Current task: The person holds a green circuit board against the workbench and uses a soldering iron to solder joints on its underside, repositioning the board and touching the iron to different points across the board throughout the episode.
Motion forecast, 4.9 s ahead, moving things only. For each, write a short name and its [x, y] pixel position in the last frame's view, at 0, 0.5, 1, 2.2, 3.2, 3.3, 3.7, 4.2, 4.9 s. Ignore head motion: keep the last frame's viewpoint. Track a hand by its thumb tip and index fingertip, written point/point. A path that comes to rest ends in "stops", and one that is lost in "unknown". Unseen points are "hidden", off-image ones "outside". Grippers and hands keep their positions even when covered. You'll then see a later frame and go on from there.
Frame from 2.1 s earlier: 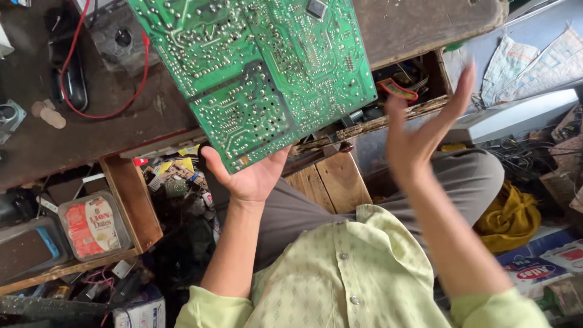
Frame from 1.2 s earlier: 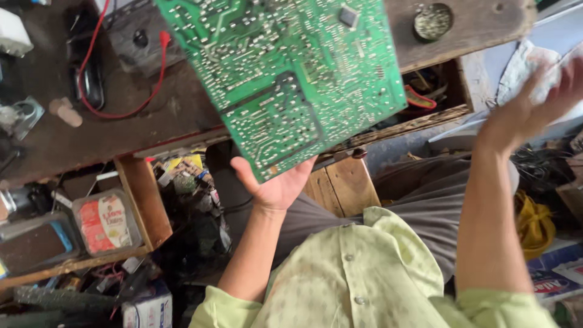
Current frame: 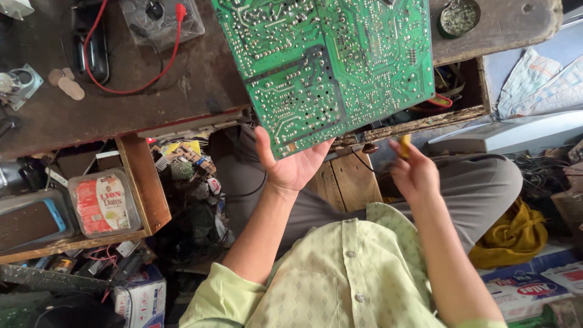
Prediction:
green circuit board: [326, 50] [325, 71] [338, 65] [334, 62] [336, 61] [334, 60] [331, 55] [330, 50] [336, 54]
yellow-handled soldering iron: [404, 146] [558, 143] [442, 90] [439, 78] [511, 63] [519, 62] [551, 55] outside [442, 147]
left hand: [251, 130]/[297, 92] [247, 123]/[294, 88] [250, 116]/[300, 83] [317, 142]/[325, 126] [311, 102]/[306, 73] stops
right hand: [404, 139]/[398, 137] [534, 157]/[531, 152] [381, 110]/[397, 124] [374, 98]/[393, 111] outside outside outside/[578, 53] outside [462, 165]/[464, 151]

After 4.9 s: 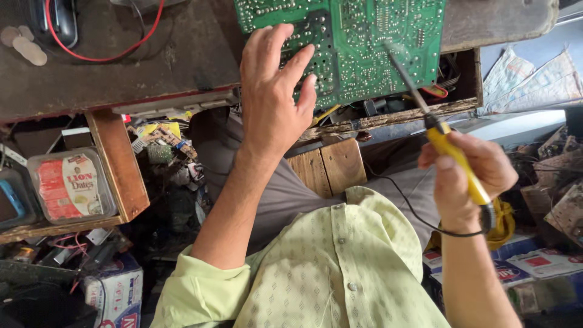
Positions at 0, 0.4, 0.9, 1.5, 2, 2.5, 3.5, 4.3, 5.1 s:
yellow-handled soldering iron: [437, 135] [412, 136] [410, 133] [408, 131] [406, 137] [408, 138] [405, 139] [404, 139] [452, 128]
right hand: [456, 153]/[457, 140] [426, 150]/[427, 132] [424, 148]/[423, 129] [428, 143]/[420, 128] [423, 150]/[420, 132] [424, 154]/[422, 133] [422, 153]/[419, 133] [419, 154]/[417, 133] [468, 150]/[461, 129]

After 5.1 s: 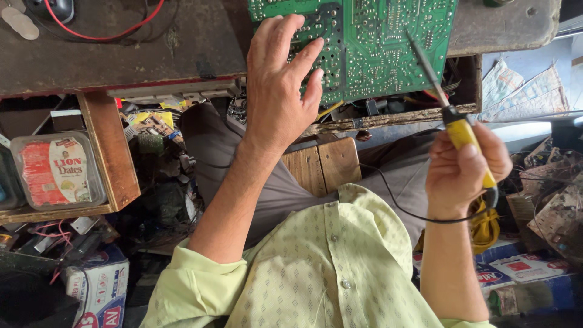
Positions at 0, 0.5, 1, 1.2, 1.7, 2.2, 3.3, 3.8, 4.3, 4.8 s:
green circuit board: [352, 33] [352, 37] [352, 40] [353, 39] [353, 41] [353, 41] [348, 43] [397, 48] [390, 31] [383, 12]
yellow-handled soldering iron: [456, 128] [462, 141] [468, 149] [462, 146] [453, 149] [454, 151] [474, 154] [562, 139] [571, 132] [581, 123]
left hand: [319, 75]/[320, 43] [324, 137]/[319, 123] [324, 95]/[309, 75] [325, 92]/[313, 73] [325, 91]/[313, 73] [327, 88]/[316, 72] [328, 102]/[320, 80] [344, 158]/[311, 115] [339, 104]/[321, 45] [333, 73]/[338, 63]
right hand: [472, 150]/[466, 129] [478, 161]/[475, 141] [485, 169]/[481, 149] [480, 167]/[475, 148] [471, 170]/[468, 151] [471, 172]/[467, 153] [502, 182]/[497, 157] [521, 98]/[575, 68] [554, 32]/outside [512, 74]/outside

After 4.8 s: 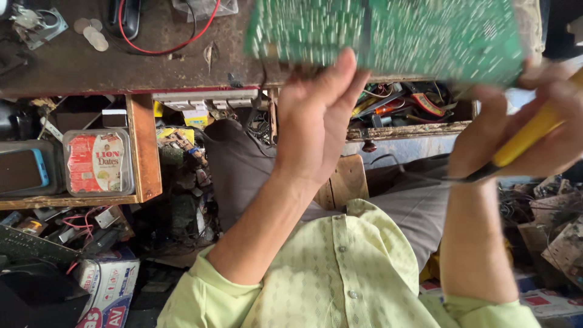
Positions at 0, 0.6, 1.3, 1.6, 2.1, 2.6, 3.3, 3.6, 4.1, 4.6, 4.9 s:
green circuit board: [383, 27] [348, 52] [310, 62] [310, 63] [311, 62] [313, 56] [320, 48] [325, 46] [324, 45] [315, 45] [313, 48]
yellow-handled soldering iron: [551, 118] [464, 140] [462, 130] [442, 133] [378, 150] [368, 145] [398, 92] [392, 95] [389, 98] [434, 118] [480, 116]
left hand: [343, 68]/[348, 65] [335, 110]/[325, 90] [306, 134]/[290, 111] [302, 134]/[284, 109] [303, 136]/[286, 109] [305, 136]/[283, 106] [312, 139]/[288, 102] [315, 140]/[292, 101] [315, 137]/[296, 101] [307, 133]/[289, 101] [312, 132]/[292, 103]
right hand: [491, 81]/[547, 80] [464, 167]/[484, 147] [470, 167]/[484, 139] [440, 171]/[455, 142] [391, 165]/[398, 150] [381, 158]/[384, 141] [418, 95]/[414, 80] [408, 99]/[403, 82] [404, 105]/[399, 88] [451, 133]/[456, 112] [495, 128]/[501, 118]

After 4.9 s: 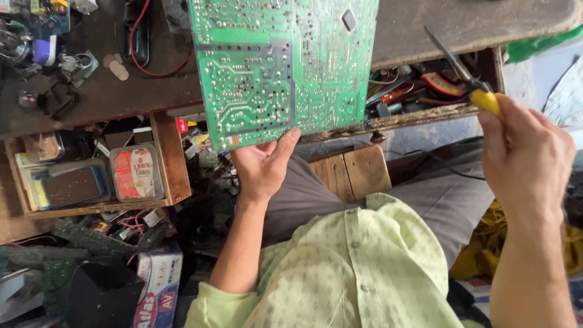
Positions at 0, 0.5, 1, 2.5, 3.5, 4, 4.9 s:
green circuit board: [284, 50] [298, 52] [306, 51] [341, 47] [336, 45] [328, 38] [336, 35]
yellow-handled soldering iron: [481, 97] [449, 115] [385, 150] [400, 146] outside outside [456, 118]
left hand: [295, 133]/[273, 107] [304, 131]/[285, 108] [312, 130]/[286, 103] [338, 111]/[321, 88] [335, 116]/[317, 93] stops
right hand: [500, 109]/[507, 96] [454, 138]/[467, 118] [398, 167]/[403, 148] [409, 165]/[417, 146] [556, 106]/[564, 100] outside [466, 133]/[479, 117]

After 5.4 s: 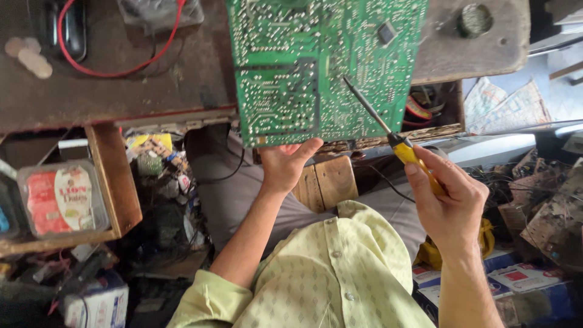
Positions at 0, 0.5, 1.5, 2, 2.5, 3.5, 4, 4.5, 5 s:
green circuit board: [326, 55] [284, 41] [288, 39] [325, 48] [331, 46] [333, 46] [332, 49] [332, 47] [336, 42]
yellow-handled soldering iron: [402, 149] [411, 143] [422, 136] [417, 144] [394, 142] [378, 147] [407, 152] [365, 145] [371, 136]
left hand: [317, 141]/[303, 116] [298, 144]/[273, 111] [301, 143]/[272, 106] [317, 140]/[305, 124] [319, 142]/[305, 117] [319, 142]/[306, 120] [319, 141]/[307, 118] [321, 141]/[307, 118] [326, 141]/[314, 119]
right hand: [411, 163]/[420, 146] [420, 166]/[427, 146] [426, 158]/[436, 137] [426, 161]/[436, 145] [405, 158]/[413, 143] [390, 162]/[396, 143] [417, 167]/[426, 152] [382, 161]/[384, 140] [388, 149]/[389, 131]

